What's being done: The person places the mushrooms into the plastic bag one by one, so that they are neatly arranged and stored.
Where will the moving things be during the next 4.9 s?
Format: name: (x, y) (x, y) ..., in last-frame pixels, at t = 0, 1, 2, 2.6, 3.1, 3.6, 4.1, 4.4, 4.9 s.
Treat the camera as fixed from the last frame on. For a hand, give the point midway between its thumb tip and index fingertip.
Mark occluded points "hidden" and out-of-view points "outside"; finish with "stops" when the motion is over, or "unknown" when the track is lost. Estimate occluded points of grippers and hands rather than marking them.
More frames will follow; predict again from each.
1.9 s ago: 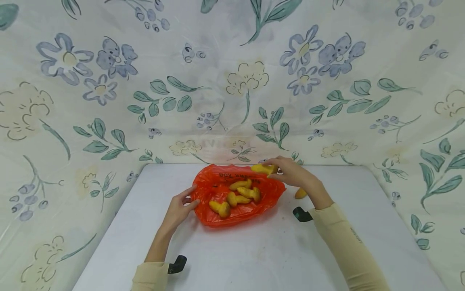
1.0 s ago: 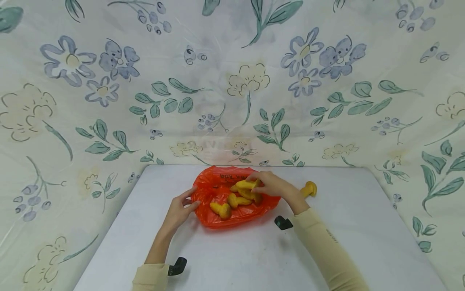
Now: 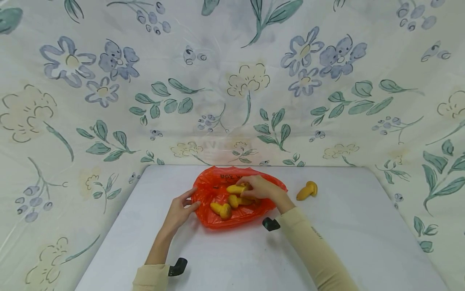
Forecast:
right hand: (227, 190) (226, 183) (242, 179) (258, 175) (272, 176) (282, 178) (291, 179) (297, 180) (297, 182)

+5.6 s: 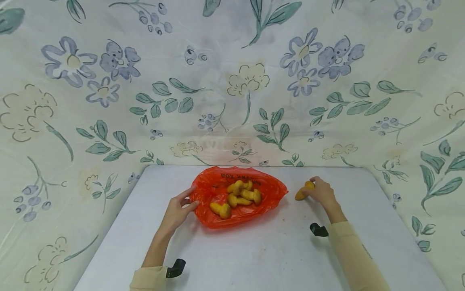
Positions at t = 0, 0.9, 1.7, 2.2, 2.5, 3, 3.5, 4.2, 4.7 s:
yellow mushroom: (306, 190) (304, 190) (304, 189) (304, 185) (303, 180) (296, 172) (282, 171) (263, 179) (254, 188)
right hand: (294, 186) (292, 184) (295, 182) (296, 176) (295, 172) (287, 164) (273, 162) (253, 168) (244, 178)

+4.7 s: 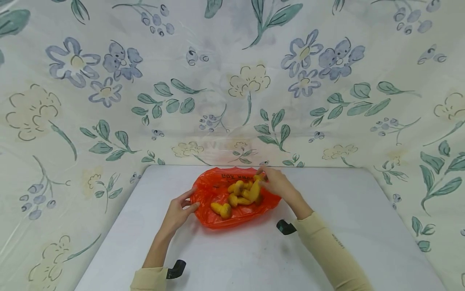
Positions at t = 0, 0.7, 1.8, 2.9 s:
yellow mushroom: (255, 188) (251, 196) (246, 201) (246, 202)
right hand: (245, 178) (241, 186) (235, 191) (242, 186)

